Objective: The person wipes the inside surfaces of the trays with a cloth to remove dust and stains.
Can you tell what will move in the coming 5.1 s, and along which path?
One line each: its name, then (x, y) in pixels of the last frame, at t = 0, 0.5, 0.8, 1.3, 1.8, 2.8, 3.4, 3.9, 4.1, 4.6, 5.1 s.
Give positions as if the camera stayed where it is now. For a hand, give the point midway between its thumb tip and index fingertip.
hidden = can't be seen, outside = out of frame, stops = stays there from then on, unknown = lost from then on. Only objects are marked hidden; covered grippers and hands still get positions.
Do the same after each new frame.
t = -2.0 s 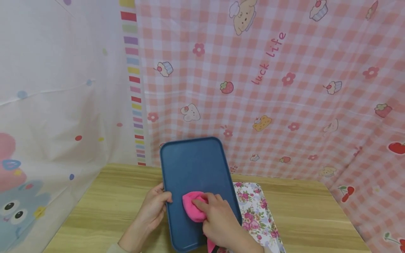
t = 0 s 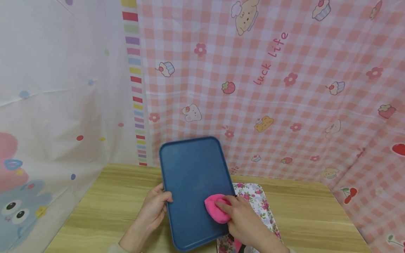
blue rectangular tray: (199, 190) (196, 189) (195, 187) (196, 188) (197, 189) (201, 191) (201, 191) (203, 194) stops
pink cloth with black trim: (220, 210) (222, 214) (220, 218) (210, 223) (198, 224) (190, 202) (191, 189) (188, 178) (185, 173) (184, 158) (192, 155)
right hand: (220, 206) (223, 210) (221, 215) (211, 225) (198, 227) (191, 205) (192, 193) (189, 180) (187, 173) (185, 160) (193, 156)

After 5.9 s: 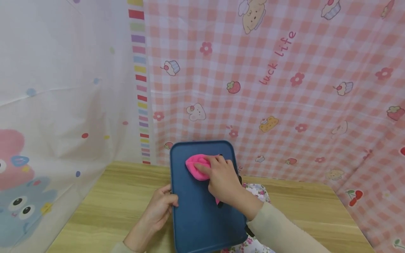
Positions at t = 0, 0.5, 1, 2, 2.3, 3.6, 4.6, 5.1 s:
blue rectangular tray: (207, 195) (206, 194) (205, 193) (201, 190) (200, 189) (202, 191) stops
pink cloth with black trim: (201, 168) (201, 186) (203, 201) (213, 231) (217, 225) (210, 171) (215, 149) (218, 151)
right hand: (202, 169) (203, 186) (206, 201) (214, 231) (219, 224) (213, 169) (217, 148) (220, 150)

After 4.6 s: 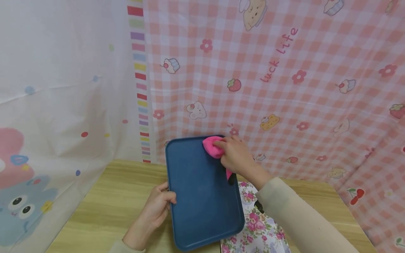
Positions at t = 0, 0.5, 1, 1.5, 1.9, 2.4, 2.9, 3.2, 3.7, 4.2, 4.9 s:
blue rectangular tray: (204, 191) (203, 191) (203, 191) (203, 191) (202, 191) (202, 191) (198, 188) (198, 187) (197, 187) (197, 188) (181, 196)
pink cloth with black trim: (216, 148) (218, 150) (221, 161) (225, 176) (227, 193) (230, 209) (231, 222) (232, 226) (238, 228) (263, 216) (299, 204)
left hand: (180, 190) (179, 190) (179, 190) (178, 190) (178, 190) (177, 190) (174, 190) (173, 190) (173, 187) (172, 186) (156, 188)
right hand: (217, 146) (220, 148) (222, 158) (227, 174) (229, 189) (233, 206) (232, 218) (234, 221) (241, 223) (263, 211) (293, 198)

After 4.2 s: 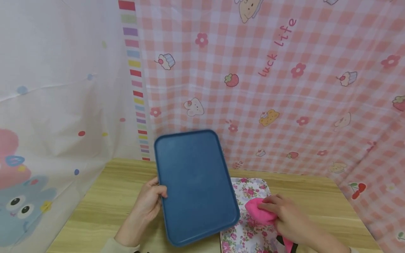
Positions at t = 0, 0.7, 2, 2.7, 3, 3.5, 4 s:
blue rectangular tray: (196, 186) (180, 194) (174, 211) (175, 212) (176, 212) (175, 213) hidden
pink cloth with black trim: (263, 213) (299, 200) (309, 205) (310, 209) (310, 209) (310, 209) hidden
left hand: (170, 184) (154, 186) (152, 198) stops
right hand: (262, 208) (293, 194) (306, 198) stops

